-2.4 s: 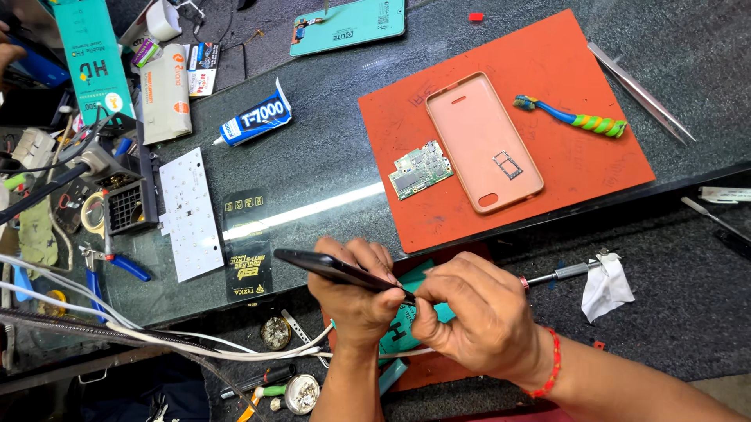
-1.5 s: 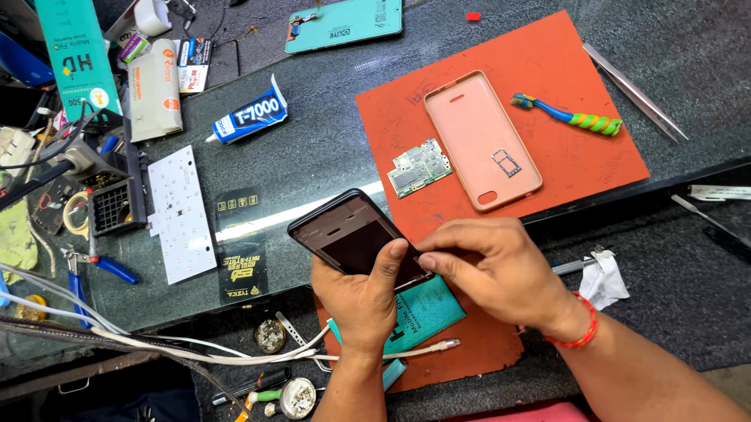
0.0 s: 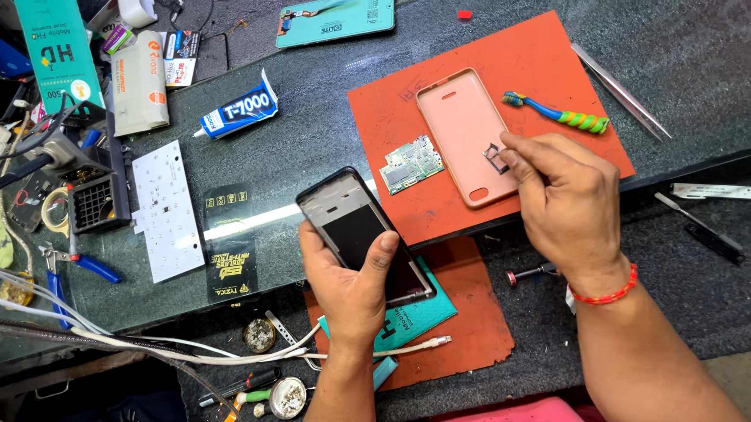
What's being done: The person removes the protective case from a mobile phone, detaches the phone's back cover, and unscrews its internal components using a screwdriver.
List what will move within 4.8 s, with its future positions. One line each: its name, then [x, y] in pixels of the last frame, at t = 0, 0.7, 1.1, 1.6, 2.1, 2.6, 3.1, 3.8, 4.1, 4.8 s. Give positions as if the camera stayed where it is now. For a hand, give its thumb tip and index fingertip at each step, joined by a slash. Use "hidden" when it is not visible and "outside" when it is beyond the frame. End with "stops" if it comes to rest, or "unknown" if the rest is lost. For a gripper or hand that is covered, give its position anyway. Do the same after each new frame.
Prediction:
smartphone body with exposed frame and battery: [361, 238] [409, 281] [415, 279] [420, 284] [458, 306] [466, 309] [467, 299] [446, 307] [470, 305] [452, 278]
black phone back cover: hidden hidden hidden hidden hidden hidden hidden [453, 306] [480, 306] [460, 274]
left hand: [392, 235]/[344, 204] [415, 260]/[425, 216] [417, 262]/[429, 216] [421, 264]/[437, 223] [473, 298]/[474, 239] [504, 327]/[468, 234] [486, 321]/[496, 238] [474, 350]/[420, 252] [480, 363]/[454, 250] [451, 319]/[411, 189]
right hand: [509, 152]/[508, 132] [414, 343]/[411, 350] [428, 328]/[424, 343] [427, 319]/[430, 324] [462, 302]/[501, 296] [486, 294]/[518, 283] [478, 311]/[512, 246] [465, 339]/[437, 246] [469, 339]/[451, 247] [457, 285]/[451, 264]

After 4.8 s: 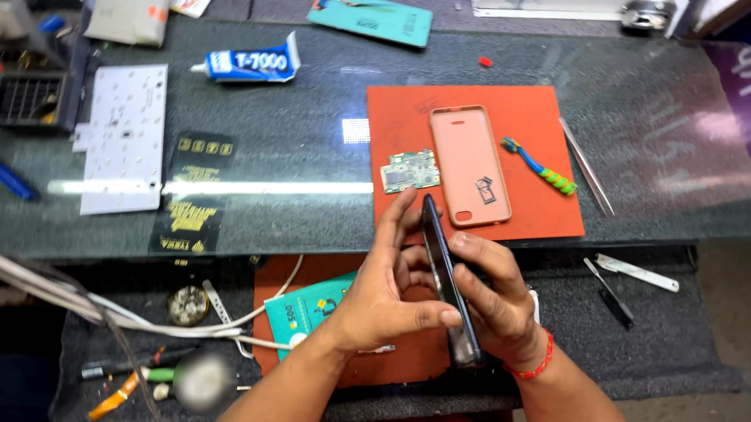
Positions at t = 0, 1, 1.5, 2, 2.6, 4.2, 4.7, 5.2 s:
smartphone body with exposed frame and battery: [445, 284] [419, 212] [417, 231] [408, 233] [406, 224] hidden hidden hidden
black phone back cover: [453, 281] [421, 205] hidden hidden hidden hidden hidden hidden
left hand: [451, 318]/[416, 193] [437, 269]/[361, 193] [434, 269]/[370, 191] [441, 290]/[373, 194] [436, 297]/[398, 180] unknown

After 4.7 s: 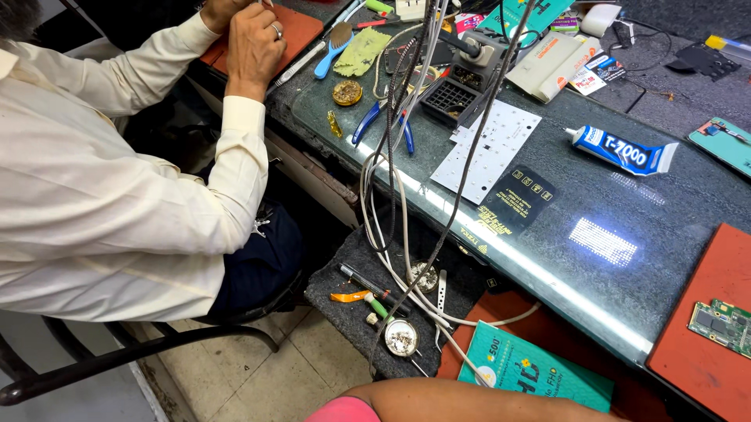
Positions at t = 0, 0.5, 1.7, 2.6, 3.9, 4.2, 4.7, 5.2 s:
right hand: [706, 382]/[698, 381] outside/[710, 421] outside outside outside outside outside outside

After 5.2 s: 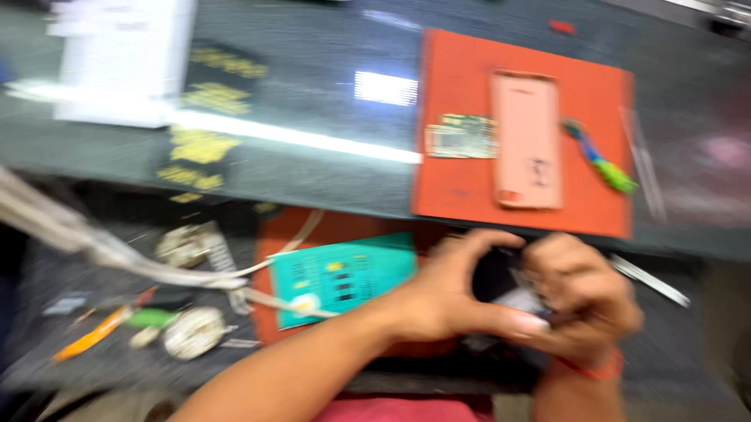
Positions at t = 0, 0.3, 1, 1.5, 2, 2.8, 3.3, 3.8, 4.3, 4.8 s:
smartphone body with exposed frame and battery: [505, 291] [500, 285] [526, 288] [521, 303] [490, 291] [482, 277] [546, 258] [442, 175] [492, 180] [501, 180]
black phone back cover: hidden hidden hidden [526, 310] [492, 298] [486, 277] [470, 235] [446, 171] [497, 176] [506, 176]
left hand: [525, 332]/[511, 243] [528, 318]/[508, 243] [545, 298]/[530, 268] [529, 277]/[527, 286] [510, 264]/[511, 227] [518, 302]/[538, 261] [520, 295]/[486, 253] [481, 211]/[475, 169] [515, 255]/[472, 126] [526, 272]/[474, 131]
right hand: [514, 330]/[561, 299] [493, 305]/[553, 288] [515, 306]/[554, 287] [505, 307]/[556, 293] [483, 281]/[504, 272] [461, 328]/[469, 266] [432, 259]/[444, 215] [467, 291]/[516, 236] [525, 268]/[543, 218] [519, 266]/[556, 233]

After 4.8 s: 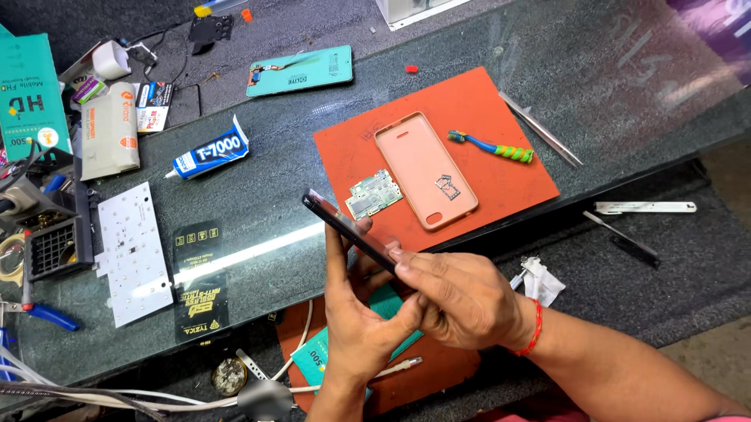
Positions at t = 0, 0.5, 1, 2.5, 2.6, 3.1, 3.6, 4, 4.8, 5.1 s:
smartphone body with exposed frame and battery: [359, 244] [356, 247] [356, 252] [425, 247] [431, 249] [432, 253] [428, 264] [430, 268] [414, 281] [379, 272]
black phone back cover: [361, 239] [358, 241] [358, 246] [453, 241] [460, 246] [461, 258] [456, 268] [458, 271] [421, 281] [390, 266]
left hand: [424, 297]/[339, 215] [412, 295]/[328, 216] [408, 306]/[325, 218] [444, 309]/[418, 226] [445, 309]/[424, 229] [447, 307]/[409, 228] [452, 297]/[391, 233] [452, 303]/[387, 229] [411, 310]/[408, 226] [383, 294]/[376, 225]
right hand: [407, 298]/[405, 265] [406, 292]/[413, 258] [403, 283]/[411, 268] [469, 231]/[459, 179] [478, 221]/[457, 186] [477, 223]/[461, 194] [470, 229]/[450, 211] [478, 221]/[455, 212] [455, 288]/[443, 208] [421, 347]/[396, 273]

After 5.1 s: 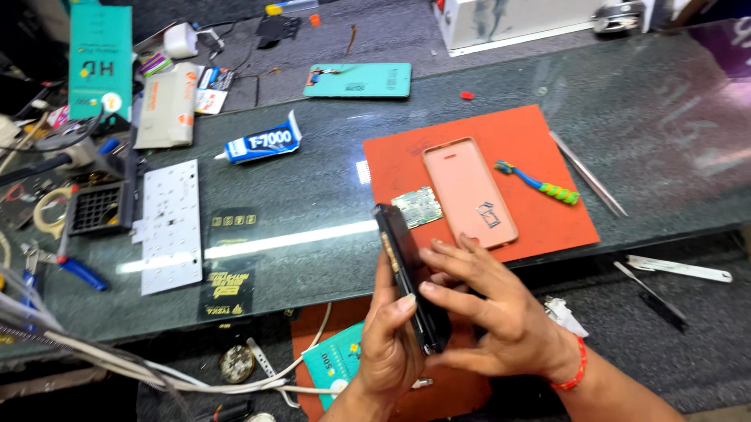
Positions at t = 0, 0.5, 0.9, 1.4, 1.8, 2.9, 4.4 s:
smartphone body with exposed frame and battery: [402, 281] [406, 277] [413, 281] [397, 283] [367, 294] [366, 321] [365, 319]
black phone back cover: [414, 277] [456, 250] [453, 262] [399, 280] [372, 288] [382, 304] [365, 321]
left hand: [405, 303]/[403, 236] [385, 295]/[430, 243] [396, 295]/[429, 259] [395, 290]/[434, 245] [342, 319]/[370, 238] [299, 291]/[332, 237] [308, 285]/[361, 253]
right hand: [432, 363]/[422, 285] [497, 290]/[489, 244] [473, 310]/[478, 264] [428, 351]/[444, 276] [413, 352]/[407, 292] [417, 352]/[413, 296] [351, 321]/[339, 312]

